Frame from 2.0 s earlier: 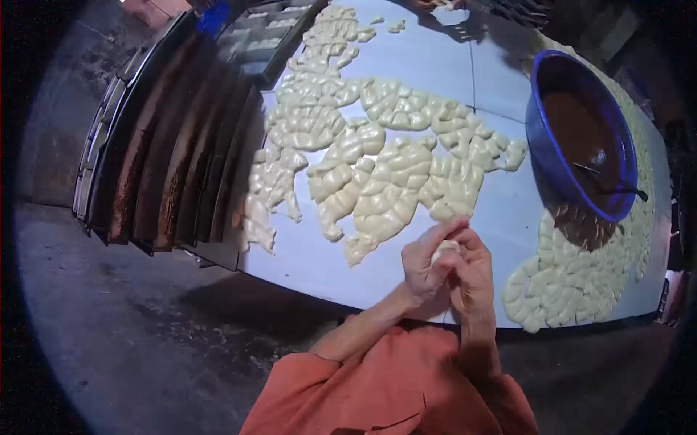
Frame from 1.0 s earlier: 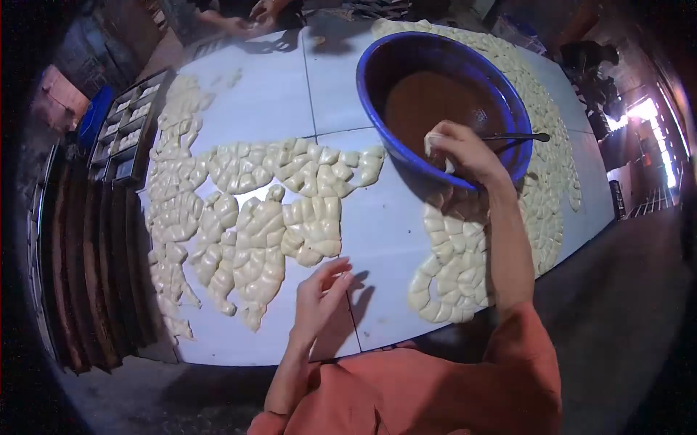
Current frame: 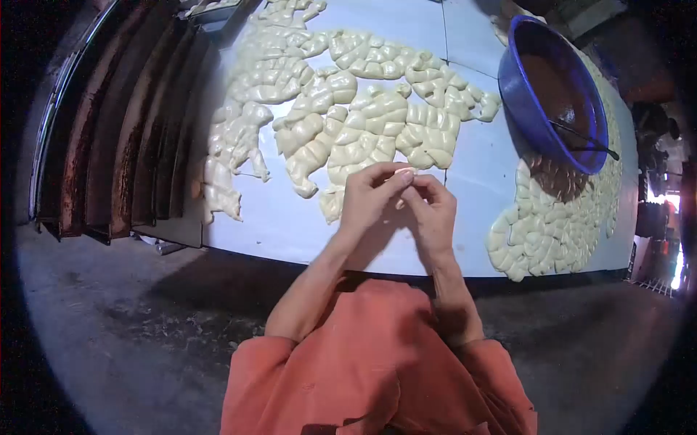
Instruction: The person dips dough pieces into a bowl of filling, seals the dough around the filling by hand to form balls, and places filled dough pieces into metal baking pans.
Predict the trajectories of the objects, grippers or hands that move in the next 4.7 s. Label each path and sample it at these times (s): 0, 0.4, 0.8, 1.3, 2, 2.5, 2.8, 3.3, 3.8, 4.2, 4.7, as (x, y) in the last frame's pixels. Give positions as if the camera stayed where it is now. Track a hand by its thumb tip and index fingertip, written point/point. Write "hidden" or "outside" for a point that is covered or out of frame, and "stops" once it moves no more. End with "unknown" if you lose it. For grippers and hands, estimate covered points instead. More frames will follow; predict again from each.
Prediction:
small filled dough piece: (404, 176) (404, 184) (395, 208) (395, 223) stops
small filled dough piece: hidden hidden hidden hidden (217, 200) (204, 206) (204, 223) (239, 206) (261, 201) (289, 225) (382, 199)
left hand: (401, 168)/(401, 160) (404, 185)/(408, 174) (408, 205)/(414, 196) (301, 213)/(294, 202) (209, 209)/(204, 201) (205, 222)/(195, 213) (202, 239)/(199, 235) (209, 232)/(199, 215) (252, 206)/(247, 195) (255, 216)/(252, 196) (369, 205)/(368, 191)
right hand: (400, 190)/(399, 182) (410, 192)/(419, 177) (408, 195)/(414, 197) (385, 217)/(394, 198) (225, 202)/(228, 189) (210, 211)/(199, 190) (213, 212)/(209, 202) (251, 223)/(246, 202) (251, 202)/(258, 194) (285, 226)/(283, 222) (384, 194)/(389, 186)

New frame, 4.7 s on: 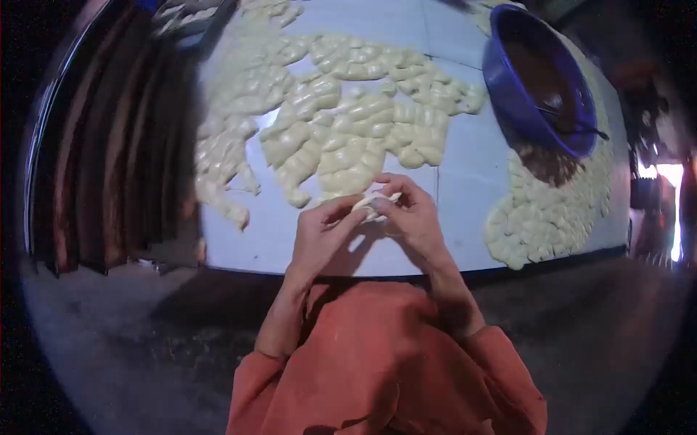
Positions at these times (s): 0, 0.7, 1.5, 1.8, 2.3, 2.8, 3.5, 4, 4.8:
small filled dough piece: (376, 204) (566, 109) (522, 131) (454, 163) (428, 164) (421, 174) (432, 168) (430, 187) (392, 211)
left hand: (364, 212)/(361, 197) (501, 194)/(494, 156) (498, 134)/(502, 135) (430, 156)/(433, 156) (412, 164)/(409, 154) (407, 162)/(410, 157) (421, 168)/(419, 161) (439, 191)/(434, 169) (401, 224)/(373, 180)
right hand: (377, 198)/(382, 190) (572, 106)/(567, 101) (527, 102)/(520, 101) (454, 176)/(451, 154) (424, 171)/(429, 158) (422, 180)/(425, 165) (423, 189)/(427, 171) (433, 175)/(433, 173) (406, 210)/(401, 203)

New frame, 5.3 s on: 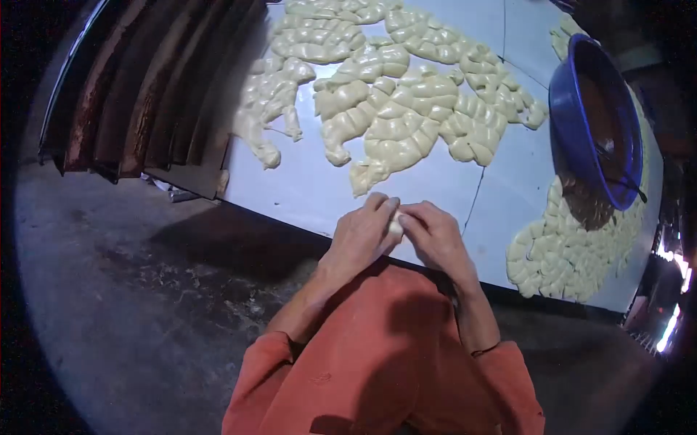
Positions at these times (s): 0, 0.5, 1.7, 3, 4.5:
small filled dough piece: (268, 156) (268, 156) (305, 153) (590, 131) (407, 154)
left hand: (399, 235)/(399, 201) (259, 175)/(255, 156) (261, 167)/(254, 133) (446, 156)/(447, 141) (408, 140)/(413, 135)
right hand: (405, 217)/(405, 208) (289, 179)/(292, 156) (300, 151)/(306, 127) (598, 124)/(597, 123) (406, 155)/(410, 146)

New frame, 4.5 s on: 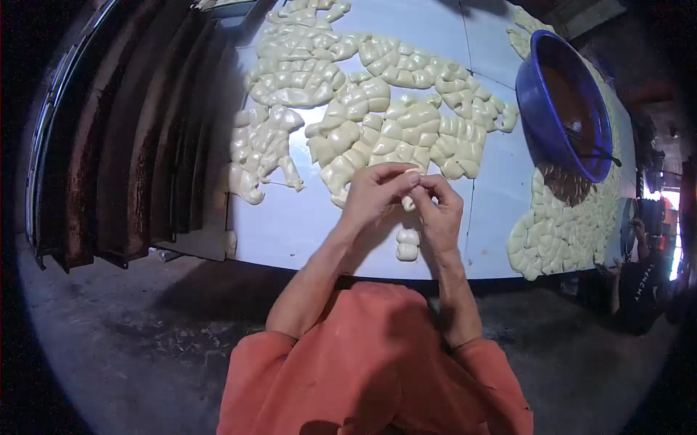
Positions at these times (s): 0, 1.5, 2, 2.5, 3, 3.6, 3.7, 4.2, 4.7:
small filled dough piece: (411, 187) (415, 257) (420, 255) stops
small filled dough piece: hidden hidden (243, 191) (246, 188) (251, 191) (284, 223) (282, 224) (269, 213) (295, 223)
left hand: (412, 176)/(413, 168) (409, 263)/(417, 238) (250, 211)/(243, 199) (239, 182)/(233, 168) (244, 182)/(232, 173) (267, 234)/(259, 219) (262, 234)/(250, 218) (265, 197)/(266, 185) (248, 181)/(249, 169)
right hand: (411, 189)/(413, 180) (428, 256)/(426, 248) (300, 223)/(303, 205) (254, 204)/(257, 197) (256, 208)/(255, 189) (306, 244)/(307, 222) (299, 234)/(304, 209) (273, 209)/(280, 210) (310, 220)/(312, 206)

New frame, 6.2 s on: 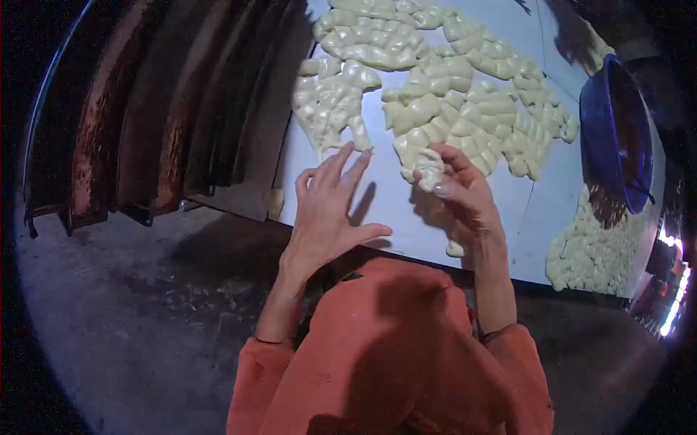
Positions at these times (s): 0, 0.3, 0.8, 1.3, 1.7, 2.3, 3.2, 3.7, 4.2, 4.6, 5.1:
small filled dough piece: (454, 249) (454, 249) (454, 249) (454, 249) (454, 249) (454, 249) (454, 249) (454, 249) (454, 249) (454, 249) (469, 245)
small filled dough piece: (429, 171) (447, 189) (553, 203) (605, 150) (624, 154) (547, 188) (523, 206) (507, 211) (482, 227) (485, 239) (483, 237)
left hand: (385, 229)/(365, 148) (438, 195)/(434, 180) (578, 214)/(567, 154) (554, 196)/(553, 179) (558, 207)/(553, 193) (544, 177)/(542, 178) (530, 195)/(529, 188) (517, 201)/(515, 190) (463, 258)/(486, 211) (460, 253)/(475, 225) (468, 250)/(479, 228)
right hand: (436, 185)/(430, 147) (455, 184)/(451, 176) (581, 194)/(571, 187) (611, 143)/(609, 141) (633, 143)/(629, 143) (560, 201)/(565, 184) (536, 202)/(546, 195) (517, 217)/(526, 200) (494, 232)/(491, 220) (498, 243)/(495, 233) (481, 255)/(490, 229)

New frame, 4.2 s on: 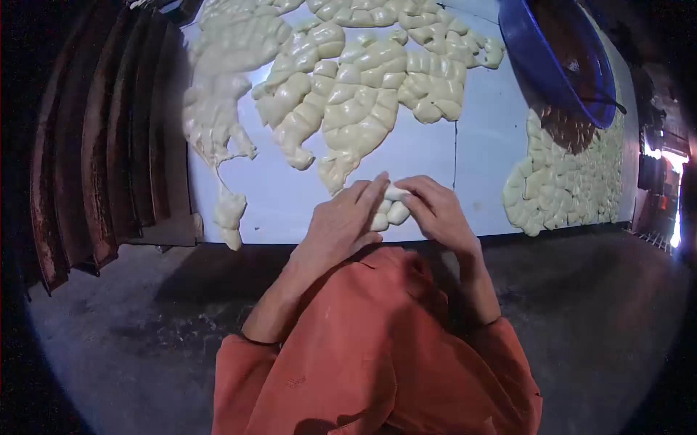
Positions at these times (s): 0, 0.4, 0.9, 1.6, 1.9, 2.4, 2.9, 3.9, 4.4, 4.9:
small filled dough piece: (396, 191) (409, 203) (401, 203) (400, 195) stops
small pale dough piece: (230, 209) (230, 209) (230, 209) (230, 209) (239, 206) (267, 184) (264, 185) (353, 162) (533, 149) (543, 75)
narrow dough scrap: hidden hidden hidden hidden (218, 225) (215, 209) (211, 193) (239, 217) stops
left hand: (380, 232)/(385, 173) (375, 227)/(381, 193) (382, 221)/(384, 194) (230, 226)/(196, 204) (228, 223)/(210, 203) (255, 203)/(238, 170) (251, 199)/(244, 189) (329, 171)/(330, 158) (570, 175)/(537, 108) (513, 167)/(505, 144)
right hand: (407, 194)/(401, 181) (420, 204)/(415, 193) (401, 223)/(403, 191) (234, 214)/(212, 191) (238, 205)/(236, 198) (249, 191)/(253, 182) (245, 198)/(249, 182) (350, 165)/(357, 153) (569, 144)/(564, 128) (550, 81)/(543, 75)

